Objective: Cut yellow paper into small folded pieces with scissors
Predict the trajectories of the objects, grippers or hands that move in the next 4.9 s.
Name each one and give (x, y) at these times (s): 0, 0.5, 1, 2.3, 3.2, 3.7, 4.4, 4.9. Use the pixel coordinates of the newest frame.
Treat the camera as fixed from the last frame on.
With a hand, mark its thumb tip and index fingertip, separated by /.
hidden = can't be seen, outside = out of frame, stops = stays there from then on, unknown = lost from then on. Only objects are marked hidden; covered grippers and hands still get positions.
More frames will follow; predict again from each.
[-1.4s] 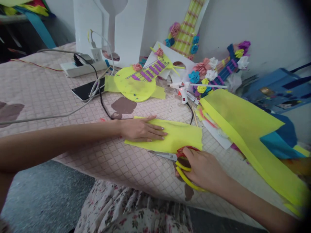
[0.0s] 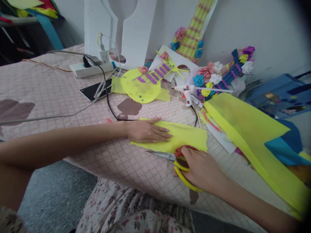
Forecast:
red and yellow handled scissors: (175, 159) (175, 159) (170, 157) (163, 154) (159, 153) (158, 153) (186, 153) (206, 130)
yellow paper sheet: (170, 137) (170, 137) (169, 137) (168, 136) (167, 135) (169, 136) (169, 143) (183, 144)
yellow paper cut piece: hidden hidden hidden hidden hidden hidden (173, 129) (181, 131)
left hand: (157, 143)/(173, 143) (157, 142)/(173, 142) (158, 142)/(173, 142) (157, 142)/(171, 143) (157, 142)/(172, 143) (158, 142)/(172, 143) (162, 124)/(170, 124) (165, 134)/(164, 135)
right hand: (177, 167)/(182, 157) (176, 169)/(182, 158) (171, 165)/(177, 156) (164, 161)/(171, 153) (160, 159)/(167, 150) (161, 159)/(167, 152) (182, 158)/(186, 149) (203, 135)/(206, 131)

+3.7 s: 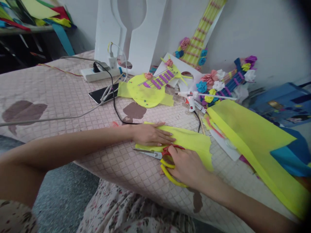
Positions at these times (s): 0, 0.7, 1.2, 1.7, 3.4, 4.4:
red and yellow handled scissors: (162, 157) (190, 158) (210, 136) (213, 137) (221, 139) (227, 135)
yellow paper sheet: (173, 140) (174, 147) (188, 150) (188, 150) hidden (179, 146)
yellow paper cut piece: hidden (178, 134) (184, 136) (155, 99) stops
left hand: (162, 146)/(177, 148) (167, 129)/(175, 129) (169, 139)/(168, 139) (146, 91)/(144, 89) unknown
right hand: (165, 163)/(171, 156) (187, 163)/(191, 154) (207, 140)/(210, 137) (212, 141)/(214, 139) (217, 141)/(222, 142) (221, 141)/(224, 141)

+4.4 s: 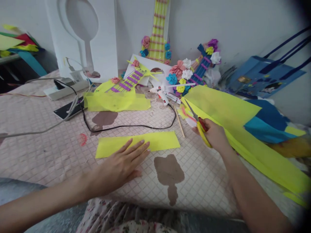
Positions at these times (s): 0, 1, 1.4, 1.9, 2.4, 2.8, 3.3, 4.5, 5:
red and yellow handled scissors: (198, 121) (207, 152) (207, 153) (206, 153) (201, 152) stops
left hand: (141, 171)/(152, 155) (161, 142)/(162, 133) (161, 141)/(164, 133) (163, 141)/(167, 135) (169, 147)/(184, 148) (166, 149)/(182, 146) (169, 153)/(187, 151) (167, 149)/(182, 144) (166, 148)/(181, 143)
right hand: (193, 128)/(197, 127) (209, 159)/(211, 150) (209, 159)/(212, 151) (207, 161)/(211, 151) (203, 159)/(207, 150) stops

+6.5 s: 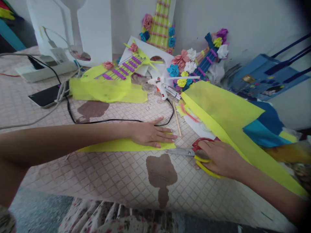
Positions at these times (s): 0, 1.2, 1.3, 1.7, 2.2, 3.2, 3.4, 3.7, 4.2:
red and yellow handled scissors: (195, 154) (189, 153) (188, 154) (189, 155) (185, 155) (185, 155) (182, 155) (182, 156) (180, 156)
right hand: (197, 159)/(202, 152) (192, 159)/(197, 152) (191, 159)/(196, 151) (192, 161)/(196, 153) (188, 159)/(192, 152) (187, 161)/(192, 152) (184, 159)/(189, 151) (185, 161)/(189, 153) (181, 162)/(186, 152)

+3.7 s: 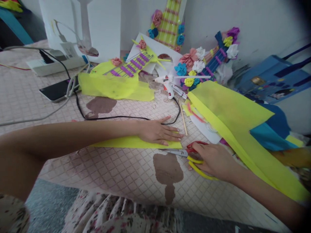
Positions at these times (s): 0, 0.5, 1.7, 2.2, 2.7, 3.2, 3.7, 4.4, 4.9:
red and yellow handled scissors: (188, 155) (186, 155) (182, 155) (182, 156) (178, 155) (177, 155) (174, 154) (175, 155) (170, 154)
left hand: (168, 146)/(185, 143) (168, 145)/(184, 143) (168, 145)/(183, 143) (168, 145)/(183, 144) (168, 145)/(182, 143) (168, 145)/(182, 142) (169, 145)/(183, 143) (159, 137)/(178, 134) (135, 147)/(154, 143)
right hand: (190, 161)/(195, 153) (187, 161)/(192, 152) (183, 164)/(190, 153) (182, 165)/(189, 153) (178, 164)/(186, 153) (177, 165)/(185, 152) (174, 163)/(182, 151) (175, 166)/(180, 152) (170, 167)/(177, 153)

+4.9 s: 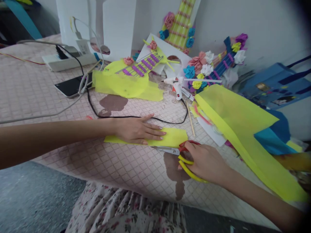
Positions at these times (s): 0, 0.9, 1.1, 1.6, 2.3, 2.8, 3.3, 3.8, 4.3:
red and yellow handled scissors: (179, 153) (178, 154) (178, 154) (174, 153) (170, 153) (171, 153) (166, 153) (163, 152) (163, 152)
right hand: (179, 165)/(186, 152) (177, 166)/(185, 152) (177, 165)/(185, 152) (173, 165)/(181, 151) (168, 163)/(177, 151) (169, 165)/(178, 152) (165, 162)/(174, 152) (163, 160)/(170, 150) (162, 161)/(170, 150)

